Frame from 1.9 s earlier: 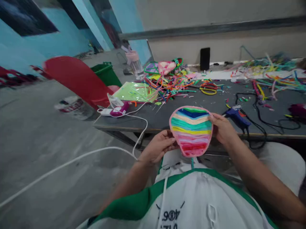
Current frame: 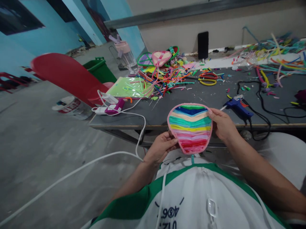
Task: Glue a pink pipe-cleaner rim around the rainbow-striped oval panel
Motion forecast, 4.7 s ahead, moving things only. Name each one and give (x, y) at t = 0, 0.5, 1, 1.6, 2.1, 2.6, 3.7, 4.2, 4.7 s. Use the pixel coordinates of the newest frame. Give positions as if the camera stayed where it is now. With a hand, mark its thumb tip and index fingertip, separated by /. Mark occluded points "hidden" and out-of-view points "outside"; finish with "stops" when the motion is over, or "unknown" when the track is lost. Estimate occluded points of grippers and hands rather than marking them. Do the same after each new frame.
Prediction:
rainbow-striped oval pipe-cleaner panel: (190, 128) (193, 127) (193, 127) (194, 127) (194, 127) (194, 128) (193, 129) (192, 130) (178, 131)
left hand: (180, 140)/(180, 134) (185, 144)/(185, 138) (187, 144)/(186, 140) (189, 147)/(188, 143) (189, 149)/(189, 141) (180, 134)/(179, 137) (176, 131)/(176, 134) (173, 120)/(173, 126) (160, 124)/(165, 127)
right hand: (206, 112)/(203, 109) (210, 112)/(207, 109) (210, 113)/(207, 110) (211, 113)/(208, 110) (211, 113)/(208, 110) (210, 113)/(207, 110) (209, 114)/(207, 111) (209, 114)/(205, 111) (197, 109)/(193, 107)

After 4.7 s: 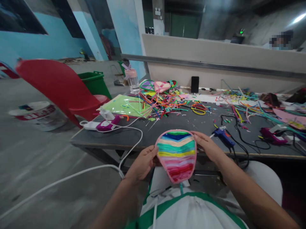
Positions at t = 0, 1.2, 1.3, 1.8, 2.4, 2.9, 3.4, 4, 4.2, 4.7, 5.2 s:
rainbow-striped oval pipe-cleaner panel: (177, 155) (153, 141) (154, 140) (174, 139) (195, 139) (197, 139) (197, 141) (194, 142) stops
scissors with yellow and red handles: (194, 107) (207, 111) (208, 112) (222, 175) (219, 175) (220, 176) (221, 178) (218, 179) stops
left hand: (162, 147)/(164, 150) (136, 140)/(141, 140) (136, 140)/(142, 140) (159, 138)/(162, 137) (180, 143)/(180, 139) (181, 143)/(182, 141) (180, 143)/(182, 141) (180, 144)/(180, 143) (179, 144)/(180, 143) (181, 144)/(181, 144) (179, 146)/(178, 145)

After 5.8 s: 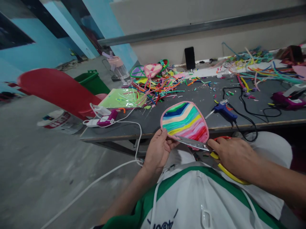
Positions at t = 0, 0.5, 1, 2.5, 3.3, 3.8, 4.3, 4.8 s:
rainbow-striped oval pipe-cleaner panel: (185, 124) (185, 126) (177, 124) (192, 127) (190, 131) (192, 134) stops
scissors with yellow and red handles: (213, 153) (212, 154) (218, 122) (187, 99) stops
left hand: (167, 129)/(170, 126) (167, 129)/(171, 128) (160, 127)/(163, 126) (186, 141)/(180, 130) (181, 145)/(180, 128) (175, 126)/(177, 123) stops
right hand: (216, 153)/(212, 149) (210, 156)/(212, 150) (210, 125)/(219, 124) (212, 124)/(207, 119) (208, 127)/(203, 123) (209, 120)/(204, 118) (207, 114)/(203, 118) (204, 113)/(200, 113)

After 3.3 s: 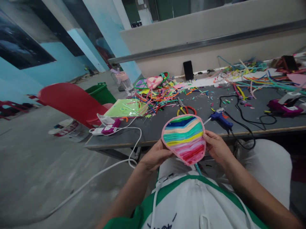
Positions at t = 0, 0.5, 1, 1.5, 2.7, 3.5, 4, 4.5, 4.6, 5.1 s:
rainbow-striped oval pipe-cleaner panel: (185, 139) (187, 142) (188, 142) (188, 142) (191, 136) (191, 136) (185, 135) (186, 130) (185, 134) (194, 140)
left hand: (176, 153)/(176, 136) (170, 134)/(173, 131) (170, 134)/(173, 130) (171, 134)/(173, 130) (180, 145)/(182, 142) (182, 148)/(184, 145) (174, 117)/(172, 106) (171, 120)/(171, 121) (172, 121)/(170, 123) (183, 121)/(184, 125)
right hand: (202, 135)/(198, 131) (203, 128)/(198, 127) (200, 122)/(198, 126) (198, 122)/(195, 121) (203, 115)/(201, 118) (203, 116)/(201, 119) (186, 112)/(180, 117) (194, 115)/(190, 119) (199, 115)/(194, 121) (205, 120)/(205, 123)

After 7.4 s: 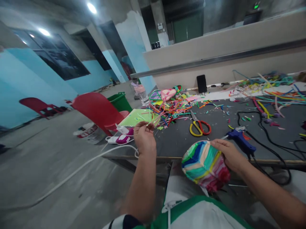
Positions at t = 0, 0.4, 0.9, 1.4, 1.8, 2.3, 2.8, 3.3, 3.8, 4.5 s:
rainbow-striped oval pipe-cleaner panel: (205, 165) (205, 164) (204, 164) (205, 164) (205, 163) (204, 162) (204, 163) (191, 146) (195, 135) (210, 146)
pink pipe cleaner: hidden hidden hidden (161, 106) (194, 127) (200, 142) (201, 143) (165, 117) (201, 169) (170, 135)
left hand: (147, 124)/(144, 123) (121, 113)/(124, 112) unknown
right hand: (211, 143)/(212, 147) (210, 143)/(209, 145) (208, 146)/(207, 149) (209, 145)/(208, 150) (210, 144)/(208, 148) (210, 145)/(208, 148) (213, 147)/(207, 150) (223, 149)/(213, 144) (220, 156)/(208, 145) (231, 142)/(221, 137)

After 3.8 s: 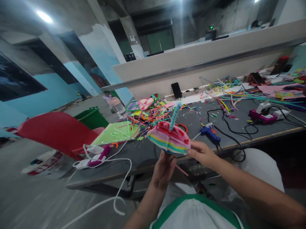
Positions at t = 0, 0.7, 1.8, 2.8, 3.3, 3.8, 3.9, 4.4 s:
rainbow-striped oval pipe-cleaner panel: (169, 138) (181, 145) (171, 159) (164, 154) (179, 179) (178, 182) (179, 183) (180, 185)
pink pipe cleaner: (179, 168) (145, 143) (142, 137) (127, 163) (128, 165) (163, 179) (163, 172) (168, 174)
left hand: (167, 150)/(167, 149) (147, 149)/(152, 144) (146, 154)/(148, 146) (139, 172)/(141, 172) (126, 180)/(134, 173) (144, 185)/(153, 182) (149, 181)/(157, 179) (154, 185)/(161, 180)
right hand: (187, 151)/(179, 144) (195, 138)/(189, 135) (192, 157)/(182, 155) (180, 154)/(175, 151) (181, 165)/(179, 166) (179, 167)/(181, 166) (179, 168)/(180, 167) (180, 173)/(180, 172)

